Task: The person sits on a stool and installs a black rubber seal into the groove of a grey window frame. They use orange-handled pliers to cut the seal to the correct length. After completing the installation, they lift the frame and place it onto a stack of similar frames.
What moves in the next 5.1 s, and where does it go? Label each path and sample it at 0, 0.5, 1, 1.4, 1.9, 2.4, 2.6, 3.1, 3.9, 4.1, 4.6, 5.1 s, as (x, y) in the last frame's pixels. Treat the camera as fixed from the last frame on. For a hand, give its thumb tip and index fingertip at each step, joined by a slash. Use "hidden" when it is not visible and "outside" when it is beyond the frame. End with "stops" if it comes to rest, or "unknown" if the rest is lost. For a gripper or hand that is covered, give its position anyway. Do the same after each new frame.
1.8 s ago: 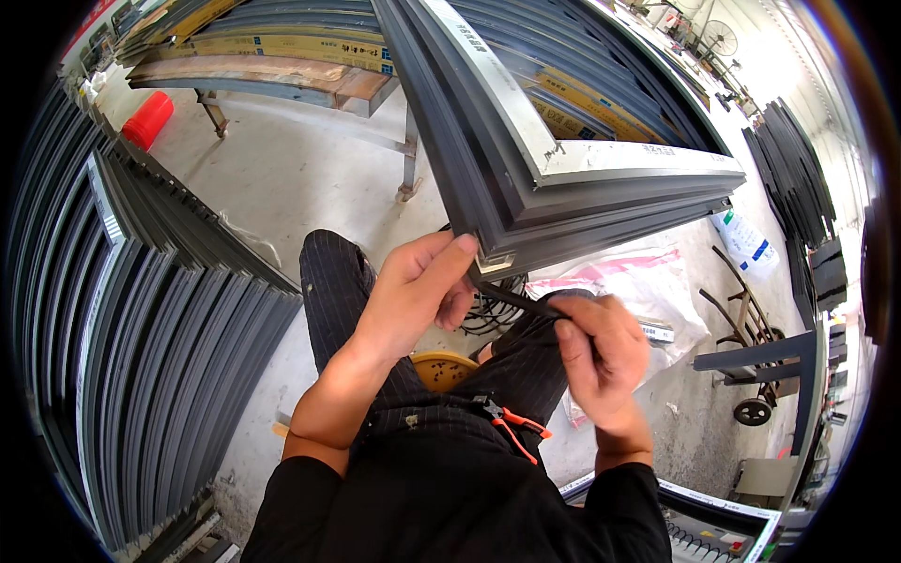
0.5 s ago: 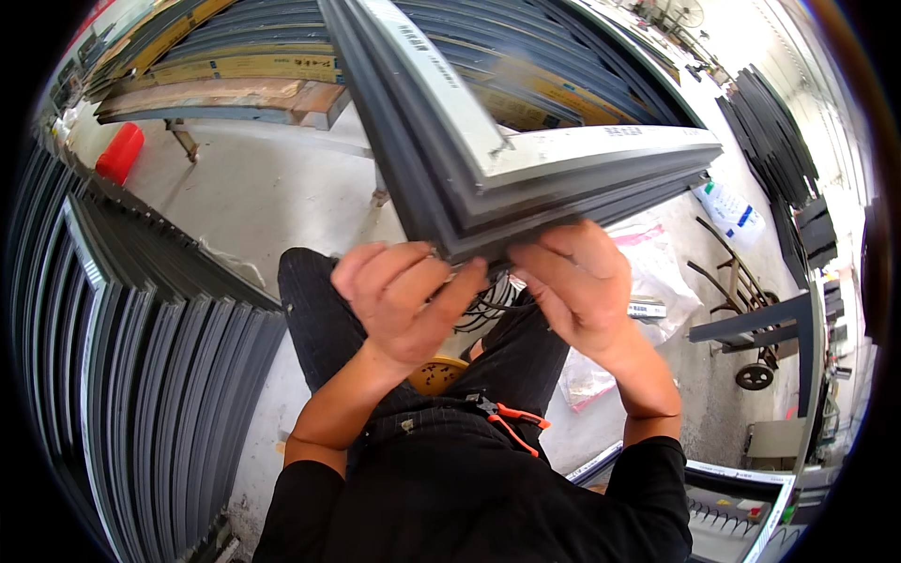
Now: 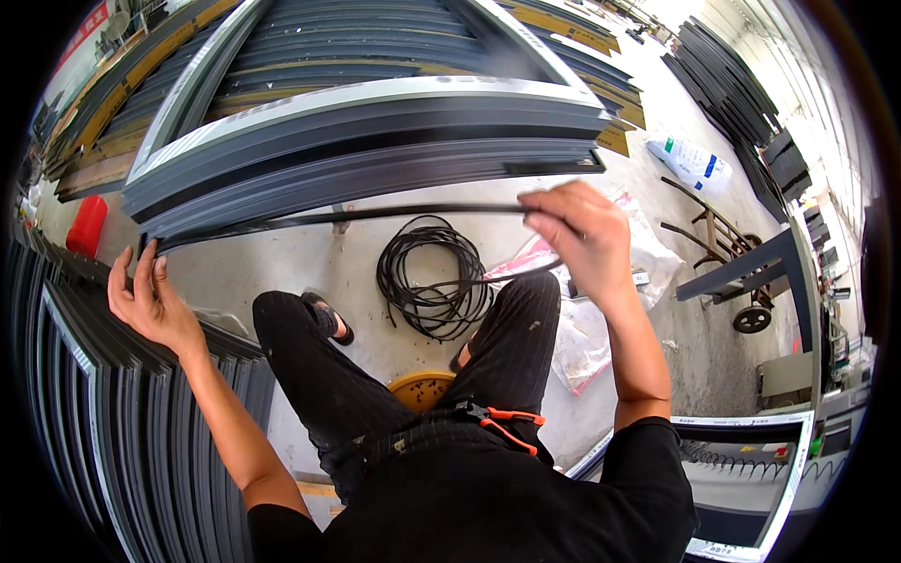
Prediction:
black rubber seal strip: (345, 215) (349, 190) (374, 235) (313, 277) (260, 286) (269, 303) (271, 305) (269, 303) (260, 301) (286, 275) (287, 243) (293, 191)
orange-handled pliers: (504, 424) (504, 424) (504, 424) (504, 424) (501, 423) (508, 405) (482, 388) (441, 370) (483, 329) (494, 409) (505, 415) (505, 415)
left hand: (159, 259)/(152, 243) (155, 257)/(144, 241) (422, 331)/(430, 301) (439, 345)/(438, 335) (400, 337)/(394, 332) (396, 337)/(392, 334) (403, 337)/(399, 333) (407, 348)/(399, 340) (416, 331)/(409, 324) (462, 318)/(462, 298) (488, 291)/(496, 256) (194, 233)/(181, 228)
right hand: (526, 223)/(527, 202) (518, 176)/(519, 165) (474, 320)/(473, 307) (469, 341)/(470, 326) (487, 421)/(490, 399) (492, 389)/(480, 384) (481, 386)/(448, 372) (430, 381)/(416, 364) (478, 346)/(486, 329) (492, 419)/(500, 398) (445, 254)/(440, 220) (476, 139)/(480, 139)

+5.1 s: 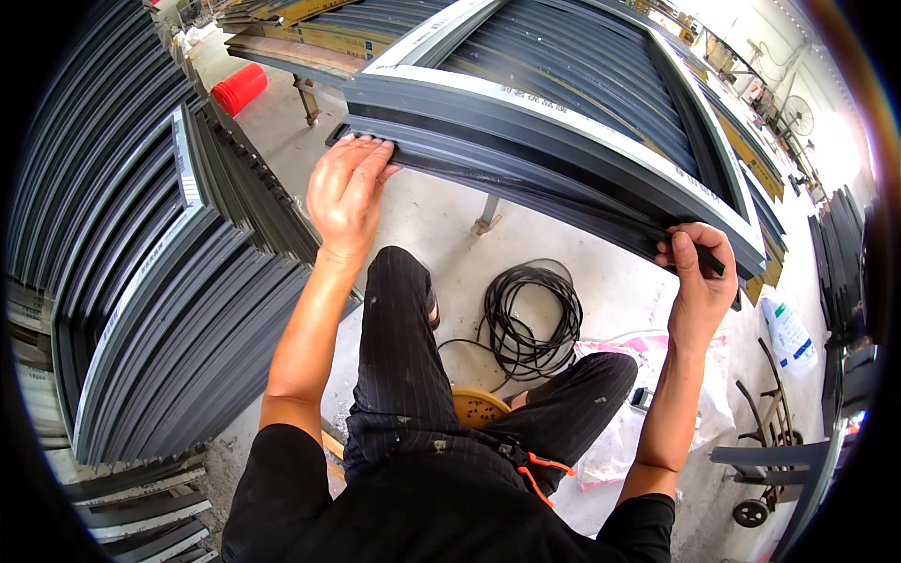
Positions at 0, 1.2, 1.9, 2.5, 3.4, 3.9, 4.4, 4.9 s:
black rubber seal strip: (521, 186) (535, 204) (563, 224) (559, 235) (594, 248) (594, 244) (604, 247) (591, 243)
left hand: (393, 160)/(389, 148) (419, 173)/(419, 159) (510, 202)/(511, 188) (542, 215)/(559, 207) (603, 246)/(628, 244) (620, 255)/(643, 245) (646, 259)/(666, 257) (637, 254)/(657, 253)
right hand: (678, 233)/(679, 234) (656, 261)/(678, 267) (658, 263)/(668, 254) (632, 260)/(632, 236) (685, 276)/(695, 265) (678, 283)/(689, 273) stops

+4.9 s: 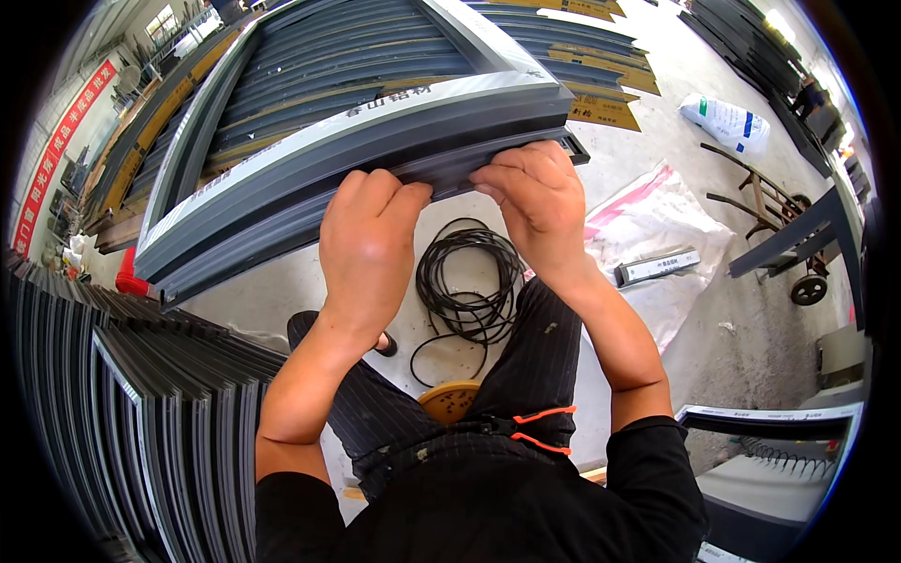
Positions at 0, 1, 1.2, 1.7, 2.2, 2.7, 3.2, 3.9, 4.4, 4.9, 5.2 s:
grey window frame: (359, 134) (359, 134) (359, 134) (359, 134) (359, 134) (359, 134) (355, 113) (410, 136) (509, 228) (522, 219) (514, 194)
black rubber seal strip: (448, 194) (443, 196) (446, 191) (434, 206) (418, 199) (379, 205) (379, 205) hidden hidden hidden hidden
left hand: (411, 207)/(423, 191) (438, 223)/(459, 184) (421, 228)/(445, 192) (386, 226)/(386, 204) (352, 233)/(344, 218) (293, 312)/(275, 300) (242, 294)/(261, 284) (246, 337)/(267, 325) (265, 181)/(323, 159) (288, 243)/(321, 194) (232, 260)/(254, 221)
right hand: (489, 187)/(487, 174) (489, 189)/(481, 179) (499, 191)/(486, 176) (460, 194)/(445, 206) (438, 182)/(430, 208) (407, 196)/(404, 212) (408, 185)/(383, 221) (527, 179)/(510, 192) (767, 269)/(749, 260) (606, 484)/(656, 379) (610, 440)/(634, 407)

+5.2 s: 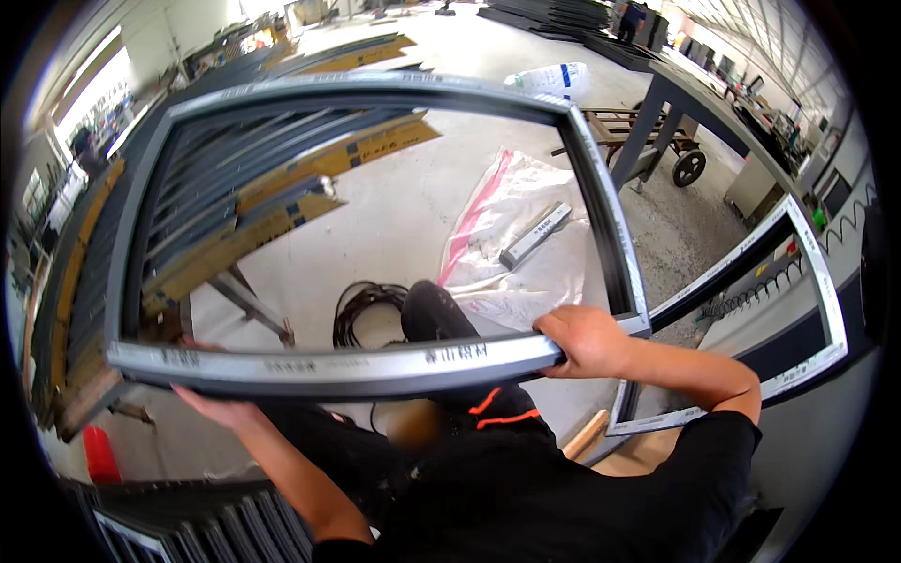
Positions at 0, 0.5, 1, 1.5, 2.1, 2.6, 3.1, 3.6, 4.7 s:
grey window frame: (373, 239) (349, 237) (429, 275) (510, 263) (652, 257) (715, 285) (726, 326) (723, 319) (694, 336)
left hand: (178, 381)/(181, 343) (268, 404)/(241, 348) (492, 331)/(485, 302) (599, 335)/(595, 307) (678, 387)/(670, 356) (715, 381)/(700, 347) (572, 342)/(564, 341) (497, 322)/(499, 324) (494, 345)/(491, 343)
right hand: (545, 368)/(542, 331) (521, 375)/(533, 333) (562, 428)/(572, 394) (611, 369)/(624, 345) (650, 394)/(652, 383) (782, 313)/(763, 294) (810, 309)/(789, 292) (815, 308)/(794, 296) (796, 411)/(798, 402)

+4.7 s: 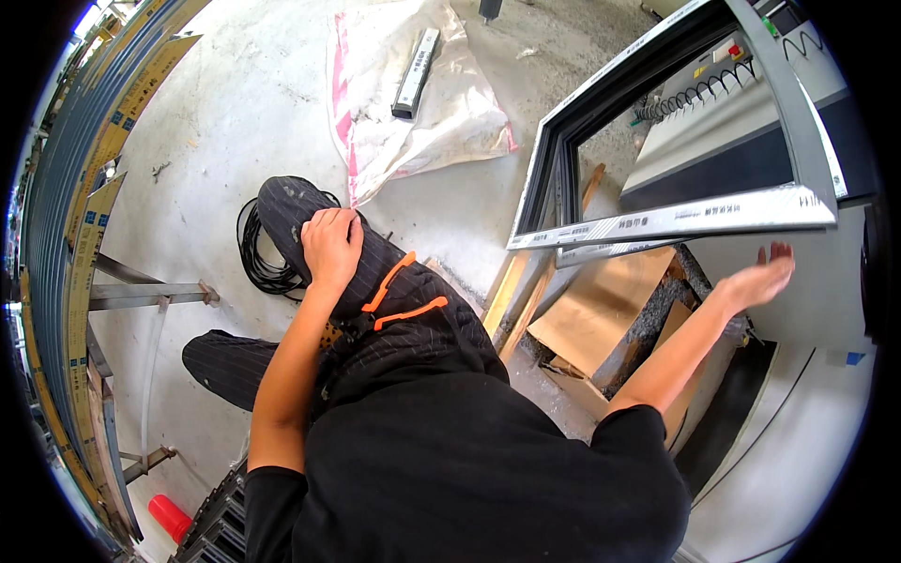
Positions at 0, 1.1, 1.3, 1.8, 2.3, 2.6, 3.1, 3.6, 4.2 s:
orange-handled pliers: (391, 301) (391, 301) (383, 308) (347, 296) (122, 243) (54, 251) (66, 259) stops
left hand: (357, 220)/(353, 218) (327, 234)/(323, 219) (275, 298)/(268, 291) (271, 397)/(245, 404) (267, 383)/(239, 388) (266, 376)/(241, 378) (253, 385)/(231, 383) (240, 371)/(229, 365) (278, 358)/(273, 362)
right hand: (792, 259)/(790, 243) (450, 273)/(450, 267) (384, 289)/(364, 268) (328, 303)/(314, 290) (123, 239)/(112, 238) (61, 241)/(49, 250) (230, 232)/(214, 235) (327, 222)/(332, 218) (406, 205)/(412, 213)

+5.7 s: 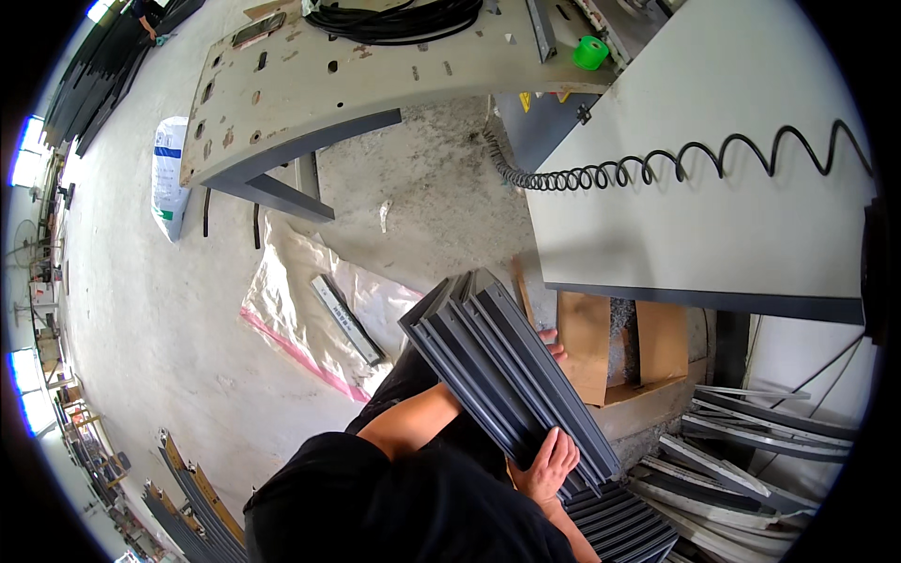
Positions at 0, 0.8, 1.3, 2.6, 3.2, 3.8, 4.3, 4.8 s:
grey window frame: (493, 401) (426, 309) (344, 250) (397, 248) hidden hidden hidden hidden
grey window frame: (532, 373) (454, 260) (351, 194) (421, 211) hidden hidden hidden hidden
left hand: (527, 331)/(559, 331) (390, 216)/(413, 211) (272, 221)/(294, 201) (479, 319)/(479, 326) (546, 351)/(539, 352) (603, 404)/(597, 402) (595, 440)/(588, 437) (596, 438)/(589, 435)
right hand: (516, 460)/(559, 429) (473, 355)/(474, 287) (357, 242)/(336, 183) (506, 464)/(506, 461) (526, 489)/(523, 484) (459, 496)/(457, 493) (488, 524)/(485, 520) (468, 513)/(467, 509)

